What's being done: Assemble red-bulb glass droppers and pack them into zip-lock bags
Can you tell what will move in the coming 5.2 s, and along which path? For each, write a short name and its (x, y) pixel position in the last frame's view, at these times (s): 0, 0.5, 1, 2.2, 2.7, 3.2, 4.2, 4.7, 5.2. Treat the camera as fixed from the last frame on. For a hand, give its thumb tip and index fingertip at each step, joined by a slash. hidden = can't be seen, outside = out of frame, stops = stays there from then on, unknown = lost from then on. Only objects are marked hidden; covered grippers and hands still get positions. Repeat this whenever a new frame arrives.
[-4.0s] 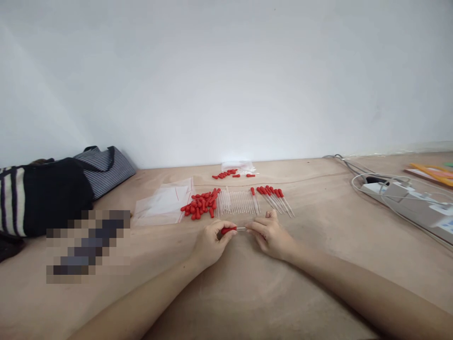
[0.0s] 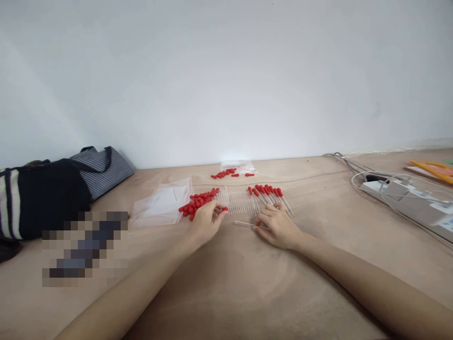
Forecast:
red rubber bulb: (224, 209) (222, 234) (225, 226) (224, 231) (225, 232) (225, 237) (230, 224) (284, 195) hidden
clear glass dropper tube: (247, 224) (248, 226) (247, 220) (241, 229) (242, 230) (241, 231) (245, 224) hidden hidden
left hand: (225, 210)/(224, 208) (225, 233)/(223, 231) (225, 229)/(227, 229) (231, 234)/(233, 230) (232, 235)/(233, 232) (234, 237)/(235, 233) (234, 237)/(231, 219) (219, 221)/(218, 213) (214, 218)/(214, 214)
right hand: (256, 227)/(259, 228) (252, 231)/(257, 227) (252, 220)/(253, 223) (249, 230)/(238, 231) (245, 230)/(239, 233) (241, 231)/(238, 238) (247, 226)/(242, 231) (284, 197)/(280, 197) (269, 197)/(270, 199)

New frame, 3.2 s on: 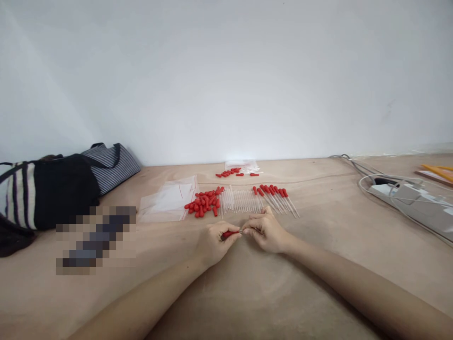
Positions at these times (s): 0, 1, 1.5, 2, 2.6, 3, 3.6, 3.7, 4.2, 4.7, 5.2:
red rubber bulb: (229, 234) (235, 222) (289, 195) hidden hidden hidden hidden hidden hidden hidden hidden
red rubber bulb: hidden hidden hidden hidden hidden (212, 207) (234, 235) (233, 234) (232, 226) (232, 225) (234, 230)
clear glass dropper tube: hidden hidden hidden hidden hidden hidden (257, 230) (257, 229) (251, 225) (249, 225) (248, 229)
left hand: (239, 235)/(240, 232) (239, 235)/(236, 218) (224, 218)/(223, 211) (219, 216)/(219, 211) (222, 210)/(216, 204) (219, 204)/(215, 205) (234, 239)/(235, 233) (236, 239)/(237, 234) (233, 229)/(237, 222) (236, 228)/(239, 225) (239, 231)/(240, 233)
right hand: (246, 229)/(243, 236) (252, 225)/(247, 230) (290, 197)/(285, 197) (274, 196)/(275, 199) (256, 190)/(261, 198) (257, 191)/(261, 197) (262, 234)/(266, 234) (259, 234)/(265, 232) (258, 227)/(254, 229) (253, 229)/(247, 229) (259, 229)/(247, 231)

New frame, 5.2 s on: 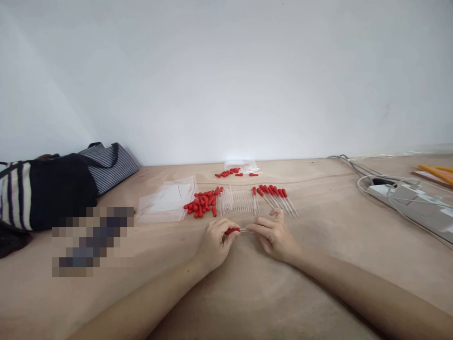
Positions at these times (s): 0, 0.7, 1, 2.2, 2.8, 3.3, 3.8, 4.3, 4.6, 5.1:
red rubber bulb: (233, 230) (236, 234) (237, 232) (280, 192) hidden hidden hidden hidden hidden hidden
red rubber bulb: hidden hidden hidden hidden hidden hidden hidden hidden (208, 209) (213, 222)
left hand: (238, 231)/(239, 233) (242, 235)/(243, 238) (242, 233)/(242, 235) (216, 217)/(215, 210) (217, 217)/(217, 211) (217, 217)/(217, 211) (216, 216)/(216, 210) (215, 212)/(212, 208) (216, 213)/(213, 208) (214, 225)/(212, 224)
right hand: (258, 230)/(246, 231) (252, 232)/(245, 237) (250, 230)/(245, 236) (278, 196)/(279, 201) (254, 196)/(259, 200) (261, 193)/(267, 196) (263, 196)/(267, 201) (261, 200)/(261, 201) (260, 197)/(262, 203) (259, 229)/(262, 232)

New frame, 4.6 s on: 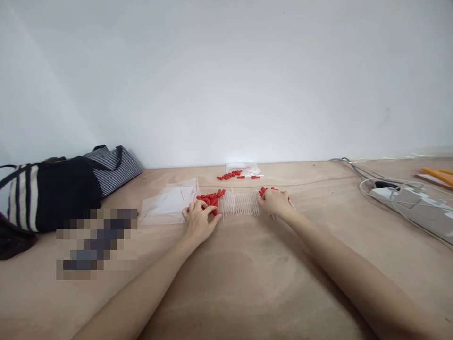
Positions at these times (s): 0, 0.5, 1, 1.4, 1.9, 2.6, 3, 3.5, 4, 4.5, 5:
red rubber bulb: (211, 212) (216, 224) (236, 231) (234, 228) (234, 226) (235, 231) (237, 233) (239, 234) (238, 231) (261, 194) (258, 194)
left hand: (219, 215)/(216, 210) (216, 227)/(215, 227) (235, 234)/(238, 234) (237, 232)/(239, 229) (237, 229)/(238, 229) (238, 232)/(240, 233) (241, 236)/(243, 236) (243, 236)/(245, 235) (242, 236)/(245, 229) (216, 215)/(216, 208) (213, 213)/(213, 208)
right hand: (262, 200)/(265, 206) (261, 232)/(265, 235) (258, 227)/(260, 230) (256, 229)/(249, 229) (258, 228)/(248, 227) (258, 231)/(247, 232) (256, 233)/(247, 235) (250, 233)/(244, 235) (253, 232)/(247, 235) (264, 198)/(264, 195) (261, 198)/(262, 201)

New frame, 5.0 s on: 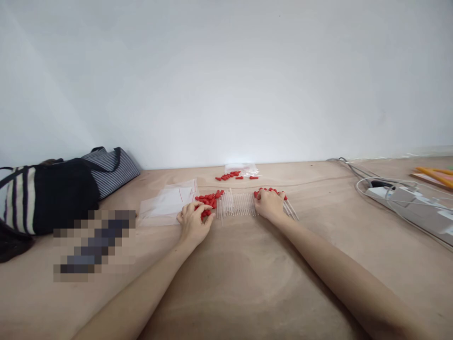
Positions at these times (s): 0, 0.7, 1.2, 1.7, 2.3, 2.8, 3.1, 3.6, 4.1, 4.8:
red rubber bulb: hidden (201, 214) (228, 222) (223, 243) (234, 230) (232, 229) (231, 230) (234, 234) (236, 237) (233, 232)
clear glass dropper tube: hidden hidden (255, 231) (256, 228) (252, 225) (247, 227) (247, 230) stops
left hand: (212, 214)/(212, 209) (209, 211)/(204, 212) (222, 225)/(220, 230) (215, 243)/(234, 245) (236, 234)/(238, 232) (236, 230)/(236, 231) (235, 232)/(237, 233) (239, 234)/(239, 238) (242, 238)/(240, 242) (242, 234)/(238, 235)
right hand: (259, 198)/(260, 201) (256, 200)/(258, 203) (265, 236)/(269, 237) (259, 230)/(264, 231) (258, 226)/(251, 227) (257, 230)/(245, 229) (263, 232)/(244, 229) (256, 233)/(246, 235) (250, 233)/(244, 240) (251, 234)/(250, 238)

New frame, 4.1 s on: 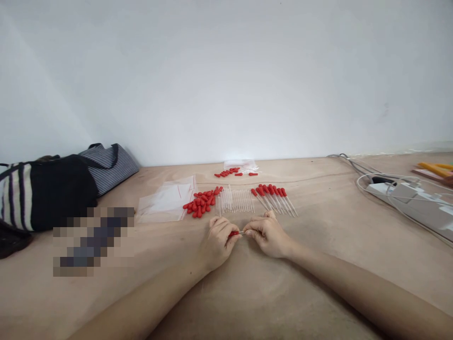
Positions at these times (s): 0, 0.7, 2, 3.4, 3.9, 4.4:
clear glass dropper tube: hidden hidden hidden (254, 222) (247, 229) (245, 231)
left hand: (240, 234)/(238, 238) (240, 231)/(236, 232) (208, 206)/(205, 202) (232, 235)/(237, 230) (232, 232)/(237, 231) (235, 233)/(237, 235)
right hand: (248, 230)/(242, 237) (249, 230)/(248, 234) (252, 198)/(255, 200) (260, 226)/(258, 228) (254, 232)/(249, 234) (252, 233)/(248, 237)

